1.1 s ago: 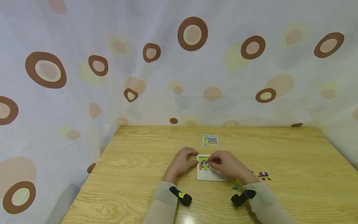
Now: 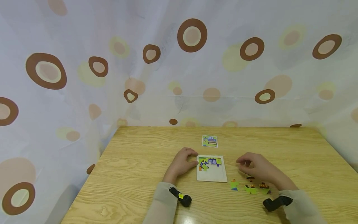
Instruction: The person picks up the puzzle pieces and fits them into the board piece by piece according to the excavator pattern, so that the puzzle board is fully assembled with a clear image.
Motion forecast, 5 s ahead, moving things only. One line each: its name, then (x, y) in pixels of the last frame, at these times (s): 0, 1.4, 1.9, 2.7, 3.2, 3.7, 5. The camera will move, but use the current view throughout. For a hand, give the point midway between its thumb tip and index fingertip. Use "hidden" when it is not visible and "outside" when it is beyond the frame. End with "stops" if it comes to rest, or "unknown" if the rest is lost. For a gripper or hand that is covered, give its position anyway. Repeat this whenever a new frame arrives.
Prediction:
purple puzzle piece with red tab: (250, 177) (250, 177) (249, 175) (250, 174) (247, 173) (239, 168) (212, 166)
right hand: (238, 163) (247, 171) (248, 172) (247, 170) (246, 167) (239, 162) (214, 160)

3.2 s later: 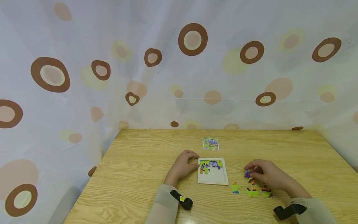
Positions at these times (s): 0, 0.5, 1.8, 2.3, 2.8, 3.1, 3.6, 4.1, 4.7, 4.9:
purple puzzle piece with red tab: (248, 175) (240, 170) (213, 168) (212, 169) stops
right hand: (247, 170) (240, 164) (215, 162) (214, 163) (214, 164) (214, 165) (214, 165) (214, 165) (215, 163) (218, 161)

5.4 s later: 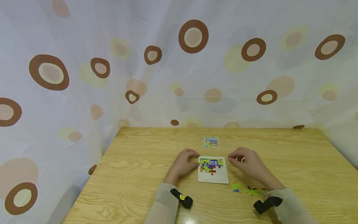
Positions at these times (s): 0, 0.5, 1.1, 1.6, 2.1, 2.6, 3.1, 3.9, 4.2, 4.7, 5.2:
purple puzzle piece with red stripe: (265, 178) (265, 178) (265, 178) (265, 178) (265, 178) (265, 179) (262, 175) (244, 167) (236, 165) (225, 164) (218, 168)
right hand: (230, 157) (244, 158) (258, 166) (267, 172) (267, 174) (267, 175) (264, 173) (247, 166) (240, 163) (229, 163) (223, 165)

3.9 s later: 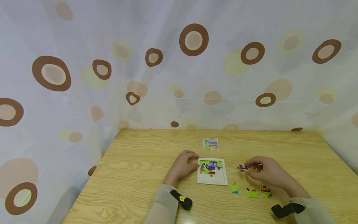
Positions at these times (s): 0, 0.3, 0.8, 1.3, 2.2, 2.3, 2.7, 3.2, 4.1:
purple puzzle piece with red stripe: (243, 168) (235, 166) (225, 165) (218, 169) stops
right hand: (246, 167) (239, 164) (229, 165) (222, 167) (221, 168) stops

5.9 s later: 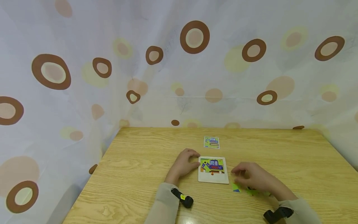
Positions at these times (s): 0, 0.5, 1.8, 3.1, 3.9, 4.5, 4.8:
green puzzle piece with blue corner: (236, 188) (236, 188) (237, 184) (223, 176) (211, 172) (205, 173) (205, 174)
right hand: (234, 174) (236, 180) (235, 180) (223, 173) (213, 170) (208, 172) (207, 173)

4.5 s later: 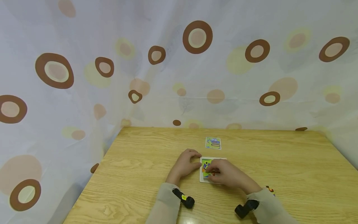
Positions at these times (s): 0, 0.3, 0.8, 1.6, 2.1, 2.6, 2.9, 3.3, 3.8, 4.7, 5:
right hand: (209, 173) (208, 173) (208, 174) (209, 175) (212, 173) (218, 173) (221, 171) (227, 169) (237, 171) (250, 182) (252, 186)

